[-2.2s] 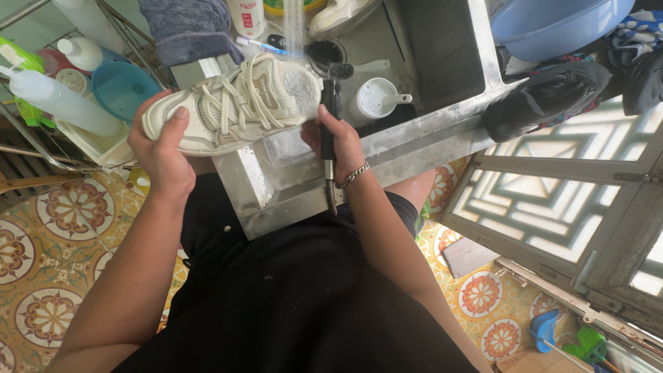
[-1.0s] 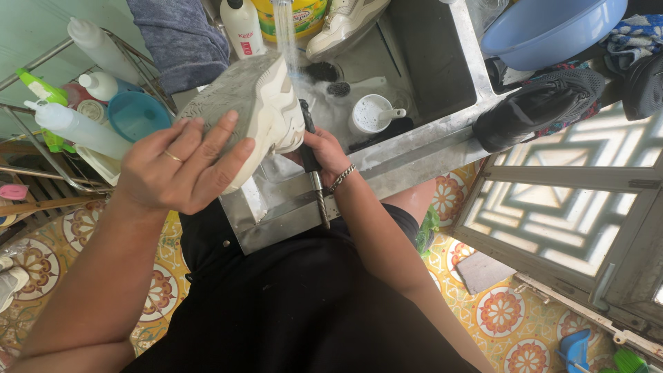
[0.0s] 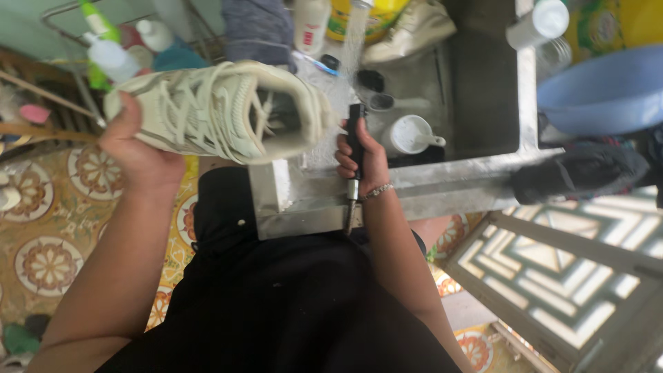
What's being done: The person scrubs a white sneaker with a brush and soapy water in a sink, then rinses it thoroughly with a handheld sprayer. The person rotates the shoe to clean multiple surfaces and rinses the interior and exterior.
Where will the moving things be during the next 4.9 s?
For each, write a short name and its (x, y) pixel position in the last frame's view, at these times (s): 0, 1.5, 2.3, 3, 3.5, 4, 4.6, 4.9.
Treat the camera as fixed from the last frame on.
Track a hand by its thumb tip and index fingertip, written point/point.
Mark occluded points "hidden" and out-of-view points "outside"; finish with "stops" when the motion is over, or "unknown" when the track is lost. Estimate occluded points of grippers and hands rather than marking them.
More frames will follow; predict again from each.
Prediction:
white sneaker: (223, 110) (324, 74) (348, 88) (328, 78) stops
white sneaker: (411, 33) (411, 33) (411, 33) (411, 33) (411, 33) (416, 56) (317, 166) (303, 154)
black handheld sprayer: (355, 145) (392, 164) (425, 181) (429, 174) (430, 174) (430, 173) (405, 193) (379, 199)
left hand: (119, 95)/(147, 72) (300, 41)/(269, 11) (354, 73)/(355, 41) (364, 61)/(365, 56) (387, 77)/(381, 44) (385, 77)/(400, 61) (258, 164)/(269, 155) (253, 126)/(261, 114)
right hand: (366, 121)/(345, 125) (400, 151)/(386, 139) (423, 173)/(417, 161) (431, 177)/(417, 161) (434, 173)/(418, 159) (449, 173)/(421, 155) (429, 181)/(398, 163) (386, 199)/(376, 172)

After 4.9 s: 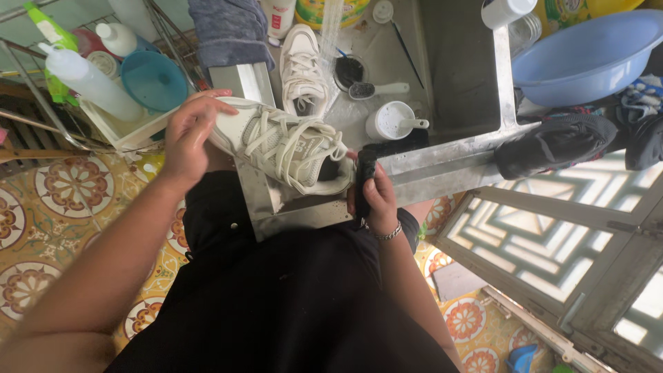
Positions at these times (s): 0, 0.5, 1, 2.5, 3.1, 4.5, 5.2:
white sneaker: (282, 145) (273, 131) (275, 102) (270, 100) stops
black handheld sprayer: (364, 181) (390, 197) (380, 188) (366, 163) (372, 161) stops
left hand: (224, 122)/(230, 109) (219, 70)/(202, 54) (218, 50)/(219, 34) (215, 50)/(221, 46) (213, 55)/(218, 52) (209, 58)/(214, 56) (210, 59)/(214, 56)
right hand: (370, 181)/(358, 155) (415, 203)/(380, 177) (402, 195)/(366, 187) (387, 160)/(354, 161) (395, 157)/(357, 159) (398, 153)/(358, 157) (398, 152)/(358, 155)

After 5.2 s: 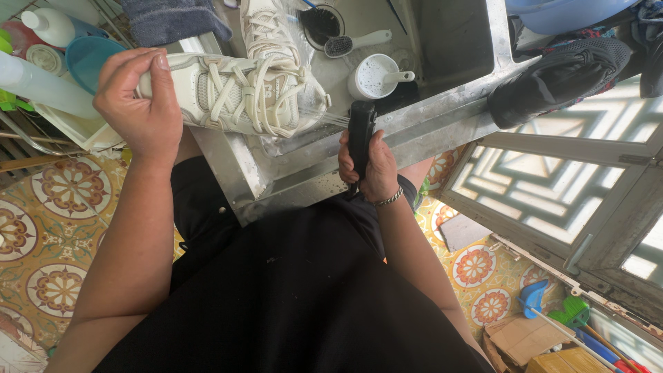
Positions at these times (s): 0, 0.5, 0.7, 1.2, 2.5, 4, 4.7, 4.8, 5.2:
white sneaker: (234, 94) (235, 93) (235, 94) (235, 94) (238, 93) (304, 109) (297, 108) (298, 118) (294, 118)
black handheld sprayer: (360, 140) (359, 139) (359, 139) (359, 139) (351, 142) (390, 156) (452, 172) (444, 169) (455, 161)
left hand: (160, 60)/(163, 55) (160, 61)/(164, 56) (161, 61)/(164, 56) (161, 61)/(165, 56) (163, 60)/(166, 55) (296, 83)/(295, 73) (286, 104)/(273, 89) (291, 118)/(282, 106) (280, 147)/(287, 121)
right hand: (385, 131)/(344, 140) (386, 130)/(344, 139) (386, 130)/(344, 139) (385, 130)/(343, 139) (373, 134)/(338, 142) (409, 153)/(380, 146) (468, 155)/(477, 166) (474, 153)/(499, 170) (390, 99)/(398, 90)

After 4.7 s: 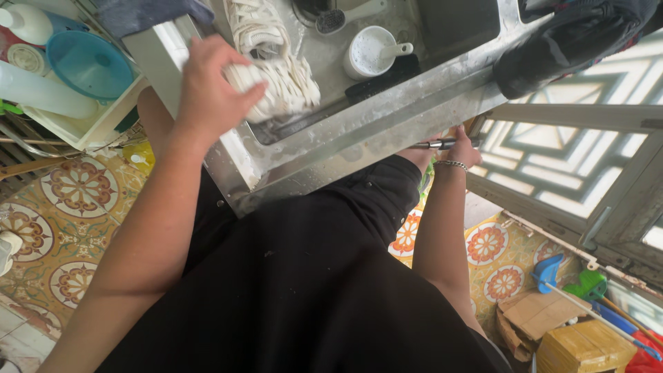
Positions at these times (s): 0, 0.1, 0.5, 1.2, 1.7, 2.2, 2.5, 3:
white sneaker: (273, 87) (277, 98) (273, 100) (258, 58) (202, 94) (225, 115) (243, 123) (267, 122)
white scrub brush with blue bristles: (395, 51) (395, 51) (380, 47) (383, 33) outside (322, 16) (308, 2) outside
left hand: (262, 85)/(245, 68) (269, 99)/(258, 87) (261, 132)/(266, 102) (288, 87)/(250, 76) (241, 181)/(203, 158) (230, 178)/(208, 138) (231, 158)/(241, 88) (262, 124)/(319, 102)
right hand: (468, 123)/(478, 134) (473, 121)/(502, 136) (375, 69)/(382, 57) (408, 22)/(407, 21) (326, 15)/(315, 9) (306, 21)/(305, 29) (311, 7)/(297, 28) (348, 20)/(340, 13)

